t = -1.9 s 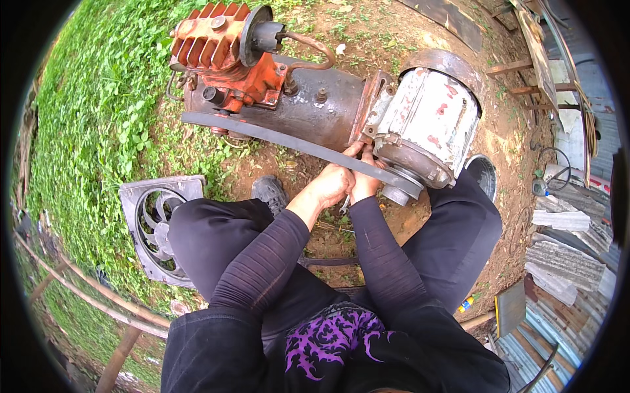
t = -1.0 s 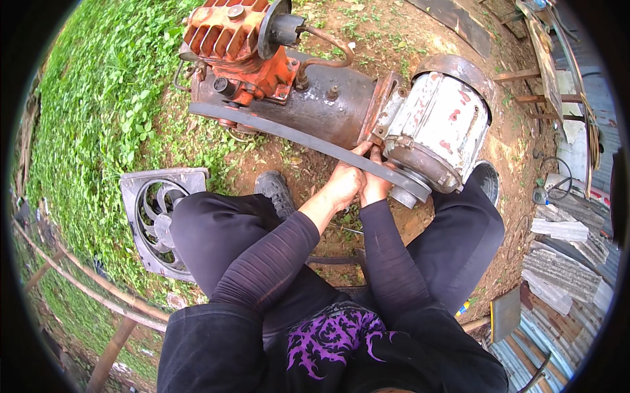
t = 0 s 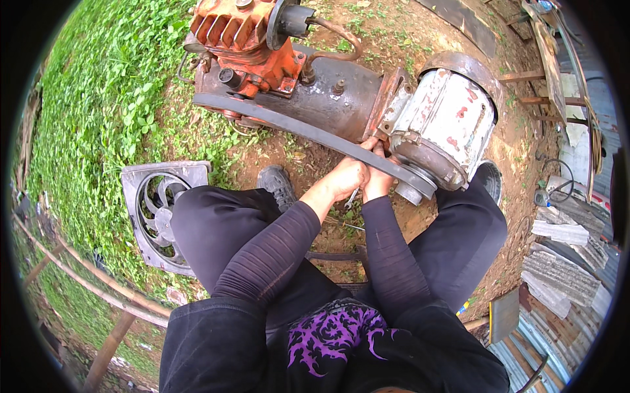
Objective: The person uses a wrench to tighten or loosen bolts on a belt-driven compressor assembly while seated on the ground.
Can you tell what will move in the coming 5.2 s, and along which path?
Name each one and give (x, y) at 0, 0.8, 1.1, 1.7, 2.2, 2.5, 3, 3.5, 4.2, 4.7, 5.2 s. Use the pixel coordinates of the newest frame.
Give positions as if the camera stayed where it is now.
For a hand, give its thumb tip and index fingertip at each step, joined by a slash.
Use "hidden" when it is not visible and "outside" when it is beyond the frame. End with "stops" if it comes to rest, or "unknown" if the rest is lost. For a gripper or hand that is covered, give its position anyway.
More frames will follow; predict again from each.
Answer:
right hand: (376, 141)/(372, 153) (369, 143)/(370, 154) (380, 139)/(368, 155) (377, 140)/(372, 151) (385, 137)/(373, 150) (383, 138)/(370, 148) (383, 138)/(371, 152) (383, 138)/(373, 147) (375, 150)/(377, 145) (399, 153)/(392, 149) (405, 152)/(389, 146)

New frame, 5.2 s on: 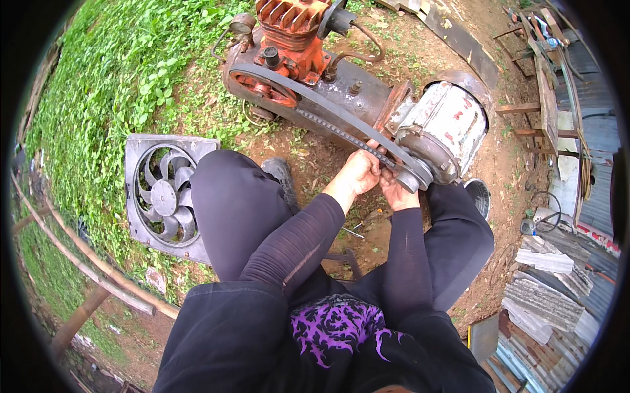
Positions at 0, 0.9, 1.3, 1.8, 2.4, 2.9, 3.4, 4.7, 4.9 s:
left hand: (380, 169)/(390, 140) (385, 170)/(391, 145) (391, 166)/(394, 142) (386, 167)/(388, 150) (387, 171)/(388, 149) (385, 171)/(389, 149) (387, 158)/(389, 150) (383, 156)/(385, 147) (381, 150)/(384, 149)
right hand: (405, 155)/(391, 150) (438, 111)/(433, 106) (407, 109)/(405, 106) (400, 123)/(399, 123) (397, 121)/(392, 113) (399, 117)/(396, 113) (403, 136)/(403, 126) (394, 130)/(394, 121) (394, 128)/(396, 119)

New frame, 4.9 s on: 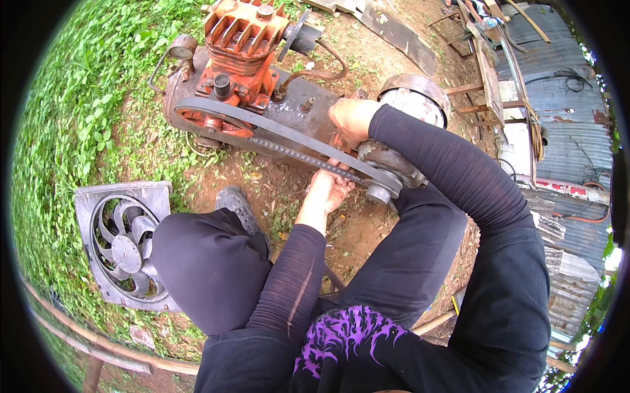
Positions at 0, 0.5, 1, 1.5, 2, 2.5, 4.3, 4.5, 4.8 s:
left hand: (338, 161)/(341, 160) (337, 159)/(340, 162) (343, 178)/(341, 158) (341, 180)/(343, 156) (343, 177)/(343, 156) (343, 170)/(343, 155) (337, 155)/(339, 164) stops
right hand: (350, 139)/(351, 129) (349, 133)/(352, 125) (351, 136)/(348, 125) (342, 130)/(339, 124) (354, 135)/(349, 126) (346, 136)/(343, 126) (357, 143)/(353, 126) (357, 144)/(353, 129) (363, 128)/(357, 117)

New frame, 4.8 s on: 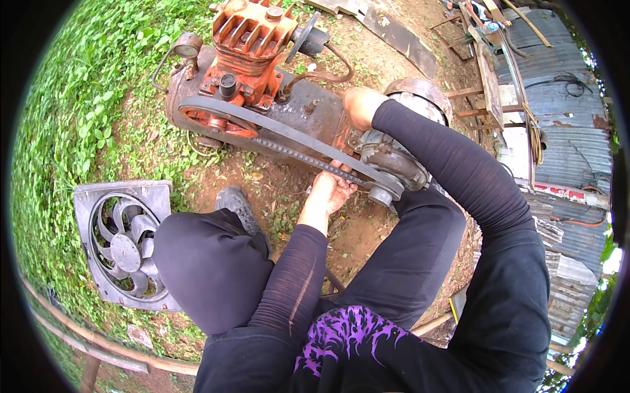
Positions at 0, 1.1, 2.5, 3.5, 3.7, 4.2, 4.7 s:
right hand: (365, 130)/(360, 119) (363, 141)/(359, 130) (354, 145)/(351, 136) (358, 141)/(353, 127) (353, 145)/(350, 133) (358, 147)/(354, 135) (355, 148)/(353, 139)

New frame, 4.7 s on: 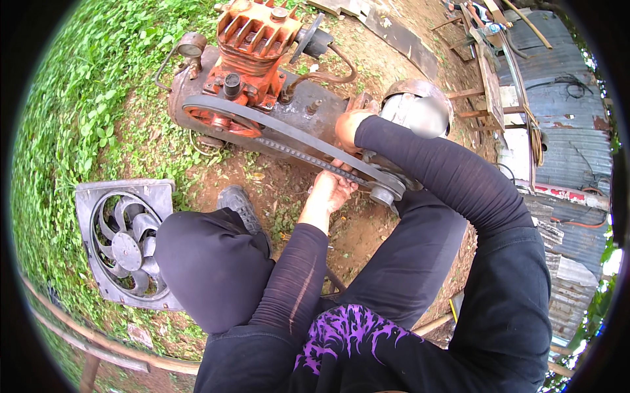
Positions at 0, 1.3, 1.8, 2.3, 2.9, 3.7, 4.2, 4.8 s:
left hand: (342, 161)/(346, 158) (341, 158)/(343, 162) (338, 157)/(342, 158) (340, 157)/(347, 157) (330, 159)/(335, 156) (350, 169)/(340, 143) (340, 155)/(335, 145) (339, 160)/(337, 140)
right hand: (357, 148)/(355, 139) (414, 87)/(421, 92) (450, 108)/(434, 109) (447, 98)/(430, 96) (447, 92)/(430, 91) (443, 85)/(428, 84) (443, 89)/(427, 85) (441, 89)/(425, 87)

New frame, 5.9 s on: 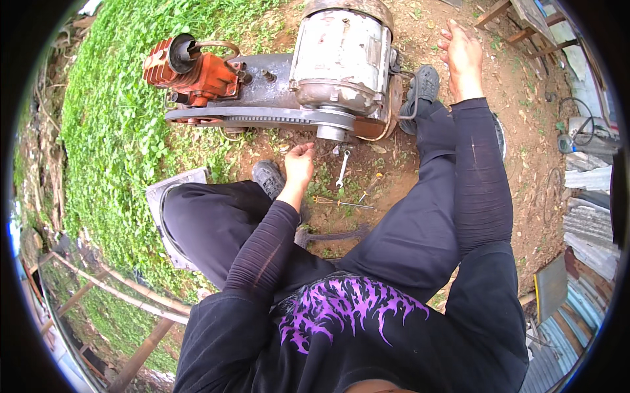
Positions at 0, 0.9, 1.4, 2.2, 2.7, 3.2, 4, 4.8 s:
left hand: (310, 148)/(312, 144) (274, 109)/(283, 108) (270, 130)/(276, 128) (367, 181)/(364, 176) (377, 184)/(377, 180) (375, 176)/(371, 176) (318, 142)/(320, 142) (270, 47)/(263, 69)
right hand: (450, 22)/(447, 23) (425, 23)/(427, 18) (430, 28)/(431, 26) (462, 26)/(460, 30) (476, 29)/(473, 31) (475, 31)/(475, 35) (431, 69)/(425, 64) (388, 69)/(397, 91)

